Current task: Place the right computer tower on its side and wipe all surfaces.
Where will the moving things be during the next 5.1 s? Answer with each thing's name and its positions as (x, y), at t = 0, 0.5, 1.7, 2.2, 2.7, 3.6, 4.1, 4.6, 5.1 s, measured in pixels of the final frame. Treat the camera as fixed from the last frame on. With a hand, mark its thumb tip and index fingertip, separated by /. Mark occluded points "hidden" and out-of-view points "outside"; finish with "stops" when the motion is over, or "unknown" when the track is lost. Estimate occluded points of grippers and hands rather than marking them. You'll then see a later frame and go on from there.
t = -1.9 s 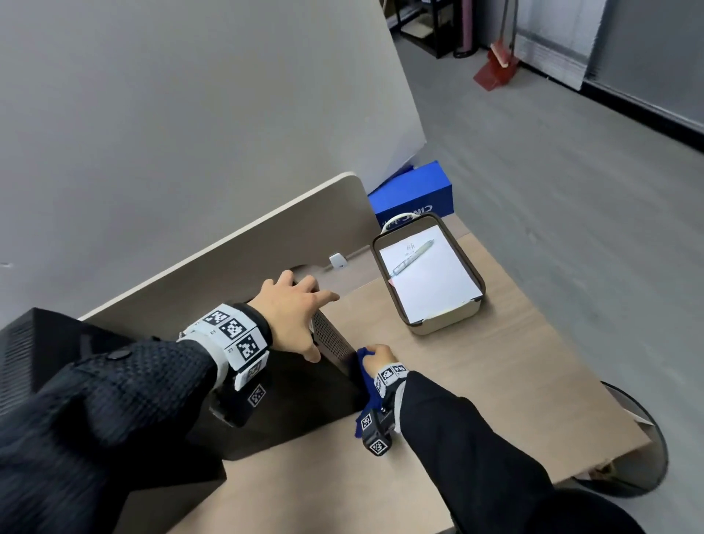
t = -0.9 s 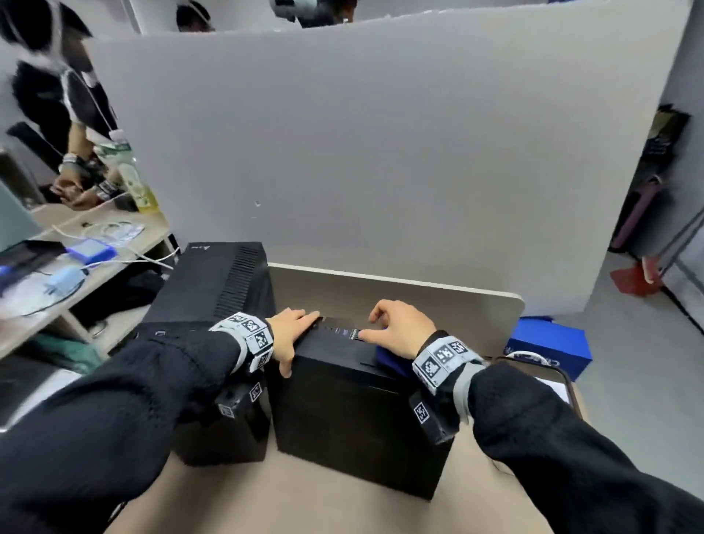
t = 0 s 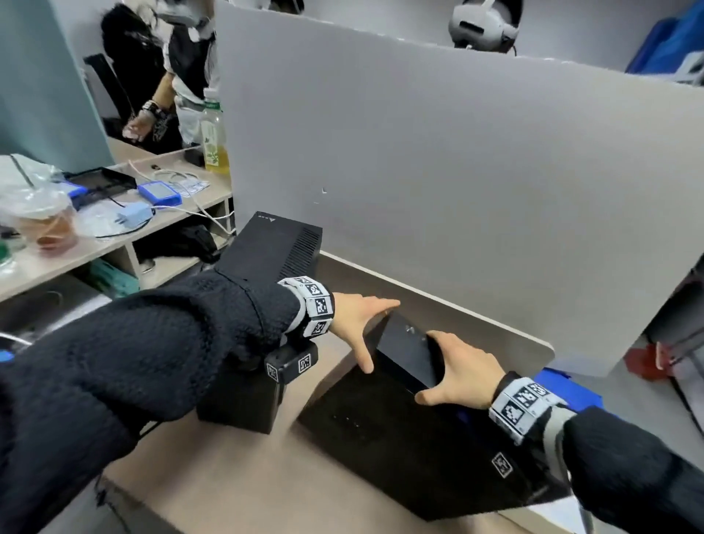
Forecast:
slim black computer tower: (412, 429) (419, 434) (433, 404) (426, 419) (404, 401) (377, 394) (374, 403) (385, 411) (387, 408)
blue cloth: (468, 416) (515, 438) (534, 421) (445, 383) (434, 358) (309, 372) (326, 373) (341, 381) (341, 397)
left hand: (369, 369)/(396, 300) (372, 403)/(380, 347) (483, 394)/(475, 342) (427, 379)/(439, 320) (411, 341)/(413, 297) (307, 377)/(309, 377) (329, 376)/(329, 370) (346, 386)/(346, 372) (345, 401)/(345, 383)
right hand: (413, 397)/(423, 336) (447, 413)/(450, 340) (547, 376)/(551, 359) (484, 370)/(475, 363) (426, 329)/(418, 322) (360, 338)/(366, 318) (357, 329)/(361, 321) (350, 326)/(359, 314) (350, 355)/(357, 318)

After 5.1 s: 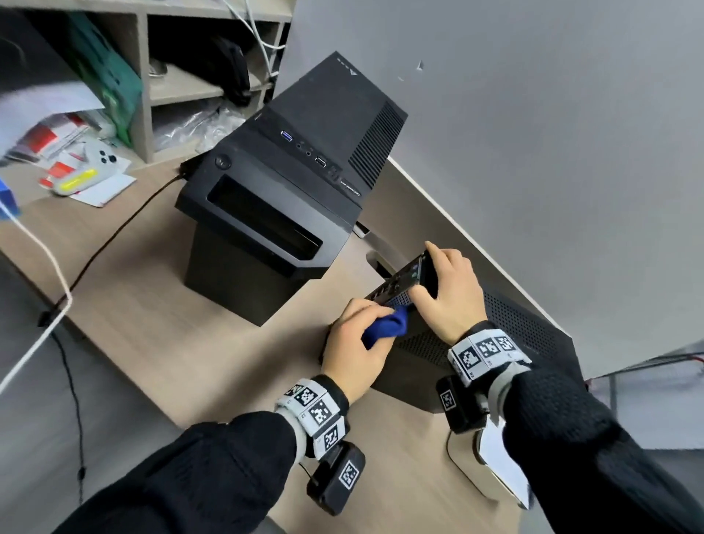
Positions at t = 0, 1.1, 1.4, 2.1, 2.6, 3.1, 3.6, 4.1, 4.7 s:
slim black computer tower: (435, 358) (430, 353) (430, 350) (421, 359) (416, 353) (414, 359) (425, 353) (416, 369) (418, 375)
blue cloth: (386, 327) (382, 318) (370, 319) (346, 300) (333, 332) (319, 326) (353, 359) (333, 359) (320, 369)
left hand: (391, 334)/(396, 314) (389, 319)/(388, 310) (378, 320)/(380, 312) (346, 309)/(349, 292) (336, 340)/(342, 332) (331, 347)/(338, 341) (366, 401)/(378, 374) (343, 379)/(349, 350) (330, 391)/(334, 379)
right hand: (414, 284)/(427, 244) (416, 284)/(425, 239) (415, 285)/(425, 241) (421, 285)/(413, 279) (417, 281)/(411, 278) (405, 272)/(407, 284) (412, 268)/(411, 287) (402, 280)/(405, 279) (400, 289)/(410, 274)

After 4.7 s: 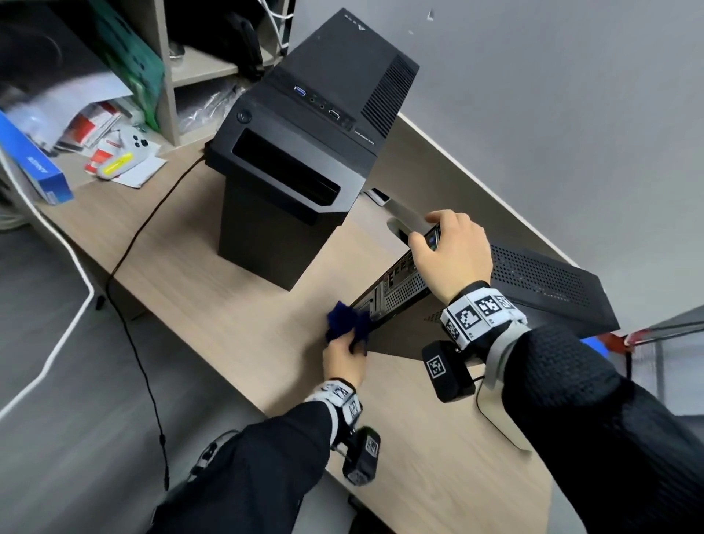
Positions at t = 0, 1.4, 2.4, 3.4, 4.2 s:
slim black computer tower: (440, 314) (445, 317) (435, 313) (523, 305) (496, 311)
blue cloth: (348, 324) (355, 294) (343, 309) (411, 302) (423, 327)
left hand: (359, 343)/(361, 333) (352, 302)/(361, 293) (340, 324)/(345, 315) (409, 302)/(418, 298) (440, 268)/(436, 300)
right hand: (418, 232)/(428, 220) (418, 236)/(421, 229) (423, 234)/(420, 231) (421, 235)/(420, 231) (537, 326)/(541, 242)

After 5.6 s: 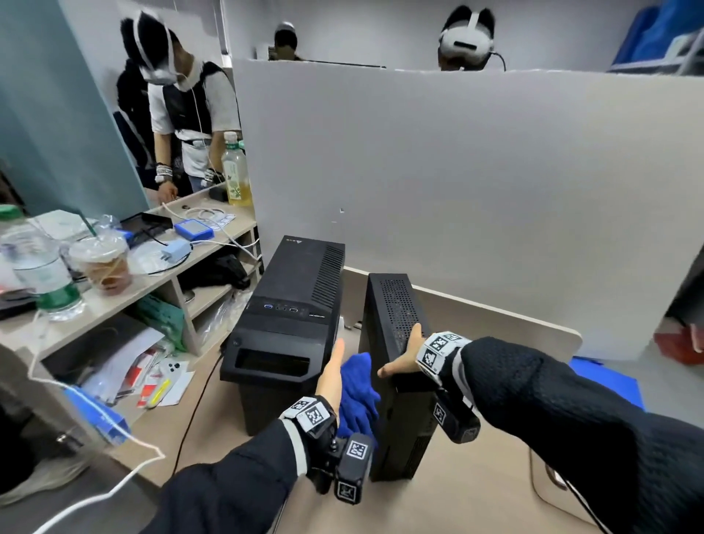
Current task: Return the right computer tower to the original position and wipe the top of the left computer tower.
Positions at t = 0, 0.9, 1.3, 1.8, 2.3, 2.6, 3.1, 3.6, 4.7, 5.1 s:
slim black computer tower: (396, 380) (355, 368) (349, 370) (350, 364) (340, 366) (340, 368) (305, 286) stops
blue cloth: (357, 396) (275, 413) (296, 415) (308, 420) (302, 416) (303, 423) (328, 308) (314, 260) (342, 230) (308, 253)
left hand: (348, 343)/(372, 389) (261, 373)/(270, 390) (284, 371)/(293, 390) (285, 365)/(306, 391) (283, 362)/(305, 387) (291, 368)/(317, 393) (319, 281)/(328, 280) (251, 247)/(249, 247) (274, 258)/(278, 252) (274, 262)/(279, 251)
right hand: (372, 374)/(425, 327) (317, 348)/(379, 318) (317, 344)/(376, 317) (319, 343)/(379, 319) (313, 346)/(371, 325) (315, 346)/(363, 332) (318, 273)/(319, 274) (308, 255)/(305, 252) (333, 226)/(336, 225) (306, 252)/(304, 251)

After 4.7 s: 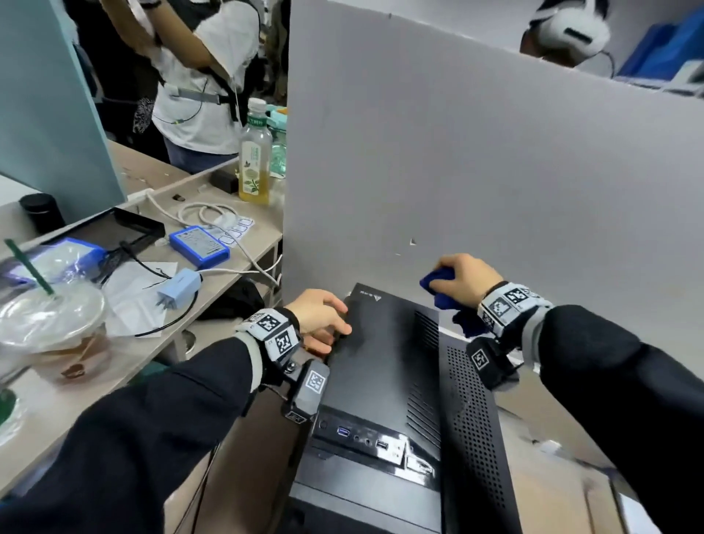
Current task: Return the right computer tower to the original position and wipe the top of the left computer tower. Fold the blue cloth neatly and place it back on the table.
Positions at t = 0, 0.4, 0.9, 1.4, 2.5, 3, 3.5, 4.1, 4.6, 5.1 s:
blue cloth: (445, 295) (394, 323) (409, 321) (368, 323) (406, 448) (573, 465) outside outside outside outside
left hand: (349, 332)/(348, 316) (345, 334)/(347, 312) (345, 334)/(347, 314) (346, 336)/(347, 313) (346, 368)/(345, 367) (565, 421)/(566, 414) outside outside outside (657, 494)/(656, 493)
right hand: (434, 287)/(434, 283) (392, 323)/(385, 316) (409, 324)/(399, 317) (371, 324)/(364, 317) (390, 442)/(384, 422) (609, 431)/(601, 418) outside outside outside outside

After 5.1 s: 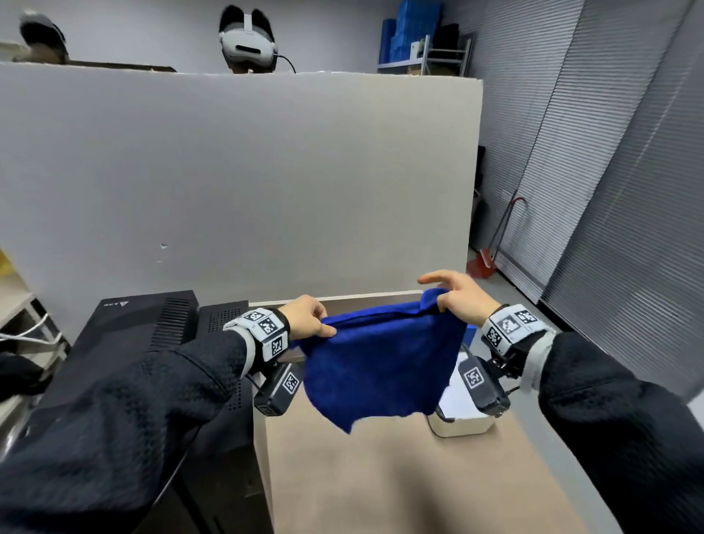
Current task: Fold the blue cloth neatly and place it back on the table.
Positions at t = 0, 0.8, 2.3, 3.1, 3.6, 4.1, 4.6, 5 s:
blue cloth: (380, 363) (415, 493) (400, 518) (403, 520) (402, 523) (400, 503) (418, 441) (410, 448)
left hand: (331, 331)/(321, 330) (343, 423)/(348, 420) (331, 514)/(340, 512) (325, 527)/(338, 527) (347, 480)/(338, 472) (335, 463)/(337, 460) (356, 417)/(356, 412) (407, 416)/(409, 413)
right hand: (447, 308)/(418, 288) (493, 459)/(493, 446) outside outside (467, 515)/(468, 503) (466, 498)/(473, 492) (476, 441)/(481, 441) (413, 423)/(418, 424)

